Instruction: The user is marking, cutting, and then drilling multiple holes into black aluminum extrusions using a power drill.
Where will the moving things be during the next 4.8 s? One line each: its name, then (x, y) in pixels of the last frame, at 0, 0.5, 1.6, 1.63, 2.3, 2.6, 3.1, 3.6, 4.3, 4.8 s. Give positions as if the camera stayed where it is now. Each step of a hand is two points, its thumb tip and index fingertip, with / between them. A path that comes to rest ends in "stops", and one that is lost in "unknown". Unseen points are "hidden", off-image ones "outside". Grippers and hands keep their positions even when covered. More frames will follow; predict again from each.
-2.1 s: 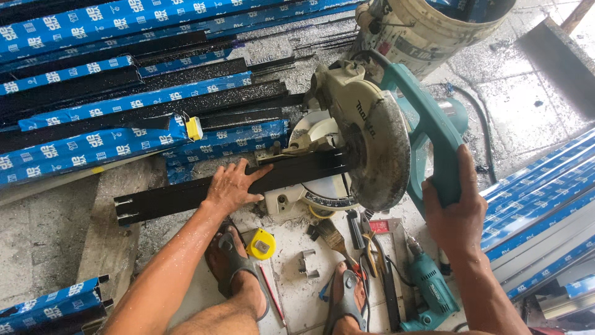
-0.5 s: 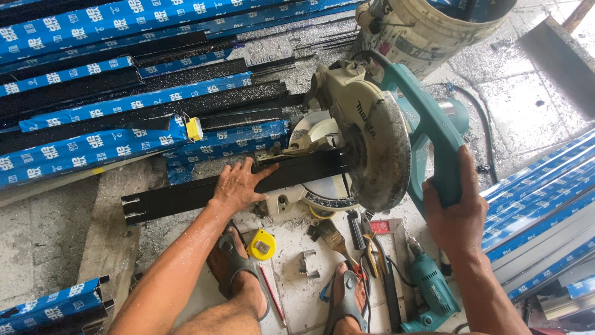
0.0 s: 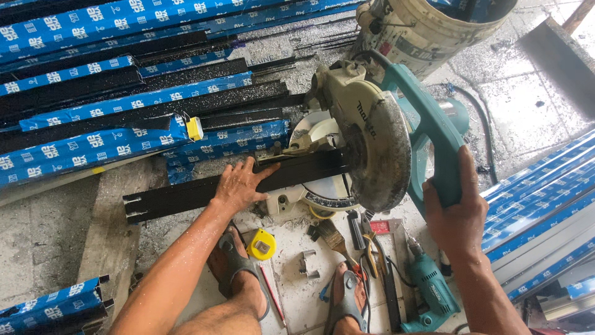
black aluminum extrusion with notched ends: (239, 185) (235, 186) (227, 188) stops
left hand: (269, 200)/(279, 167) (266, 201)/(275, 168) (256, 202)/(263, 171) stops

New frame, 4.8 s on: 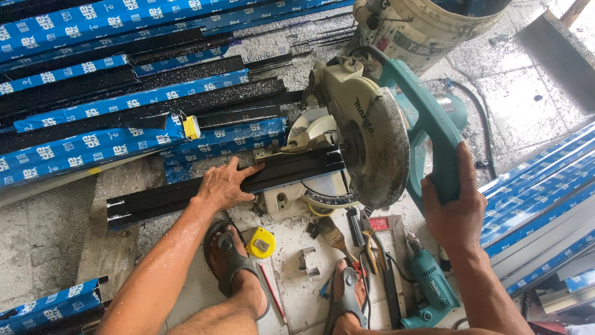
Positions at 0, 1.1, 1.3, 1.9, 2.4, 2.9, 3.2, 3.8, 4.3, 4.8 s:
black aluminum extrusion with notched ends: (226, 186) (227, 186) (228, 185) (231, 184) (232, 184) (233, 183) (235, 183) (236, 183) stops
left hand: (255, 201)/(263, 168) (256, 201)/(264, 168) (256, 200)/(264, 167) (257, 199)/(267, 167) (260, 199)/(270, 166) (262, 198)/(270, 166) (263, 197)/(272, 166) (266, 197)/(274, 166) (268, 197)/(276, 165) (270, 196)/(279, 165)

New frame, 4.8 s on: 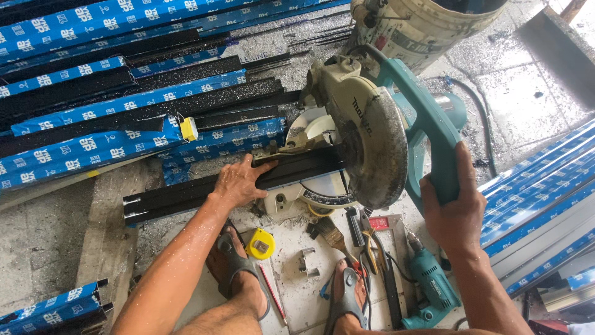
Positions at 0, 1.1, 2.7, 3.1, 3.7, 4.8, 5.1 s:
black aluminum extrusion with notched ends: (238, 183) (240, 183) (177, 209) (178, 209) (179, 205) (186, 200) (186, 201)
Makita miter saw: (378, 137) (378, 137) (385, 97) (376, 101) stops
small aluminum profile offcut: (309, 262) (309, 262) (309, 262) (309, 262) hidden (287, 184) (287, 184)
left hand: (269, 197)/(277, 165) (270, 197)/(279, 165) (215, 226)/(219, 188) (251, 210)/(252, 174) (277, 217)/(273, 169) (288, 201)/(284, 156) (288, 201)/(283, 156)
right hand: (425, 187)/(464, 151) (426, 187)/(463, 151) (463, 67)/(492, 84) (428, 190)/(447, 144) (310, 246)/(304, 214) (300, 199)/(288, 161) (306, 204)/(316, 166)

